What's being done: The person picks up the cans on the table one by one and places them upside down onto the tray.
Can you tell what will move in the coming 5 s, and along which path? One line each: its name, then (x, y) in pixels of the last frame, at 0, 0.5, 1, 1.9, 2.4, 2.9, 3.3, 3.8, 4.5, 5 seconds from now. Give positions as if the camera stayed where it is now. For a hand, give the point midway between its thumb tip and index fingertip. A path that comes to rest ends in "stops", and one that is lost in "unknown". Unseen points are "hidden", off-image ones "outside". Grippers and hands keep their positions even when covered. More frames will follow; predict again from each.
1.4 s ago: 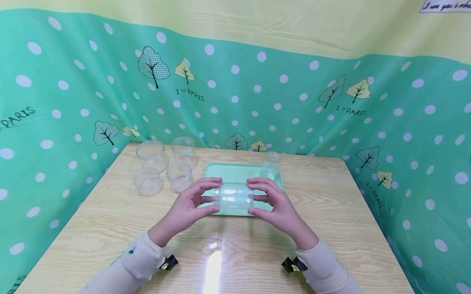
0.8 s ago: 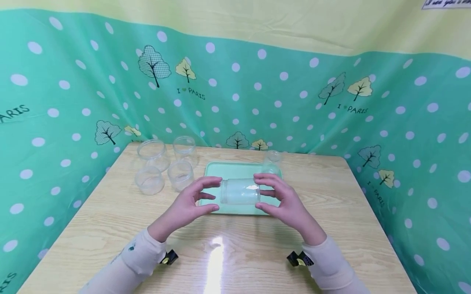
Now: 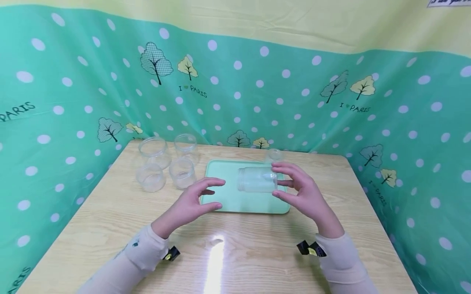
slim clear plastic jar: (257, 180) (265, 175) (270, 178) (269, 186) stops
left hand: (220, 196) (221, 197) (222, 199) (222, 201) (222, 201) (223, 202) (222, 202) (221, 202) (223, 211) (224, 213)

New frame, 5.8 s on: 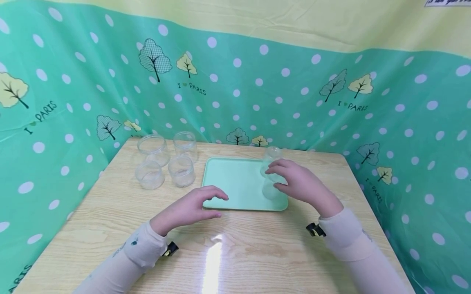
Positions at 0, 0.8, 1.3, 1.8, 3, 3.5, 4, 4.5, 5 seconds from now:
left hand: (222, 210) (222, 209) (224, 210) (222, 208) (197, 176) (190, 174) (185, 172) (182, 171) (182, 174)
right hand: (268, 181) (263, 186) (260, 191) (260, 191) (254, 197) (254, 198) stops

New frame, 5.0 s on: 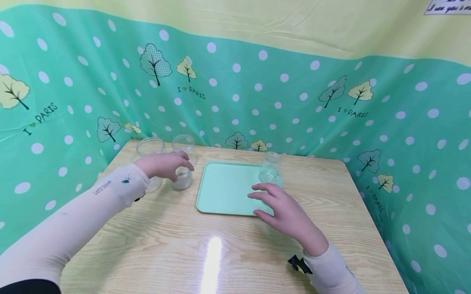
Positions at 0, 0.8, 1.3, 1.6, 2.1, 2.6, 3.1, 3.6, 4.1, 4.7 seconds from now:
wide clear plastic jar: (181, 174) (180, 174) (181, 174) (181, 174) (183, 169) (188, 166) (194, 165) (204, 166) (215, 172) (220, 179)
left hand: (180, 177) (180, 177) (178, 175) (176, 174) (176, 170) (180, 169) (184, 168) (191, 170) (200, 177) (204, 185)
right hand: (249, 206) (249, 208) (250, 206) (250, 206) (252, 205) (254, 202) (256, 199) (259, 195) stops

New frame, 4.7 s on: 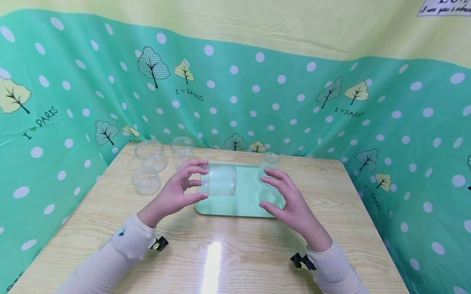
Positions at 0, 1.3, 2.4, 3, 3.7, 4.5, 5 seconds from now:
wide clear plastic jar: (219, 180) (228, 194) (233, 199) stops
left hand: (203, 186) (210, 201) (216, 206) (217, 206) unknown
right hand: (258, 193) (254, 200) (246, 206) stops

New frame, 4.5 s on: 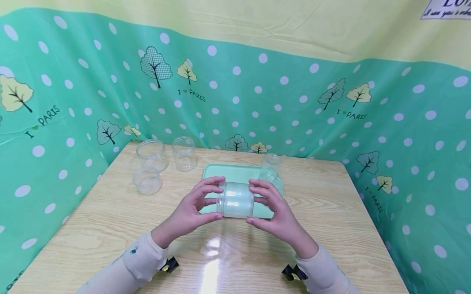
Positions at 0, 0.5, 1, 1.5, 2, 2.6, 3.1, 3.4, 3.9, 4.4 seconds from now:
wide clear plastic jar: (236, 200) (236, 200) (239, 197) (245, 190) (250, 180) (251, 162) (248, 163) (246, 160) stops
left hand: (219, 206) (218, 202) (217, 200) (219, 203) (222, 210) (226, 218) (228, 227) (229, 230) (230, 234) (230, 236)
right hand: (246, 206) (246, 206) (250, 202) (255, 196) (261, 187) (260, 167) (253, 164) (248, 159) (240, 158) (238, 158)

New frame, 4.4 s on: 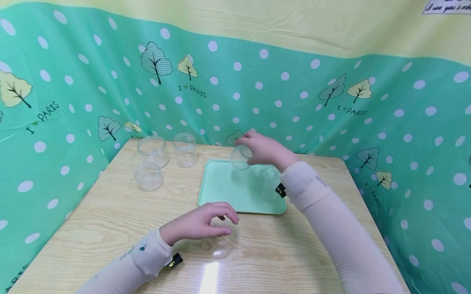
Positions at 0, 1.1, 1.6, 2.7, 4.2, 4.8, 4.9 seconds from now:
wide clear plastic jar: (244, 155) (247, 162) stops
right hand: (239, 154) (241, 160) (240, 165) (241, 165) (239, 163) stops

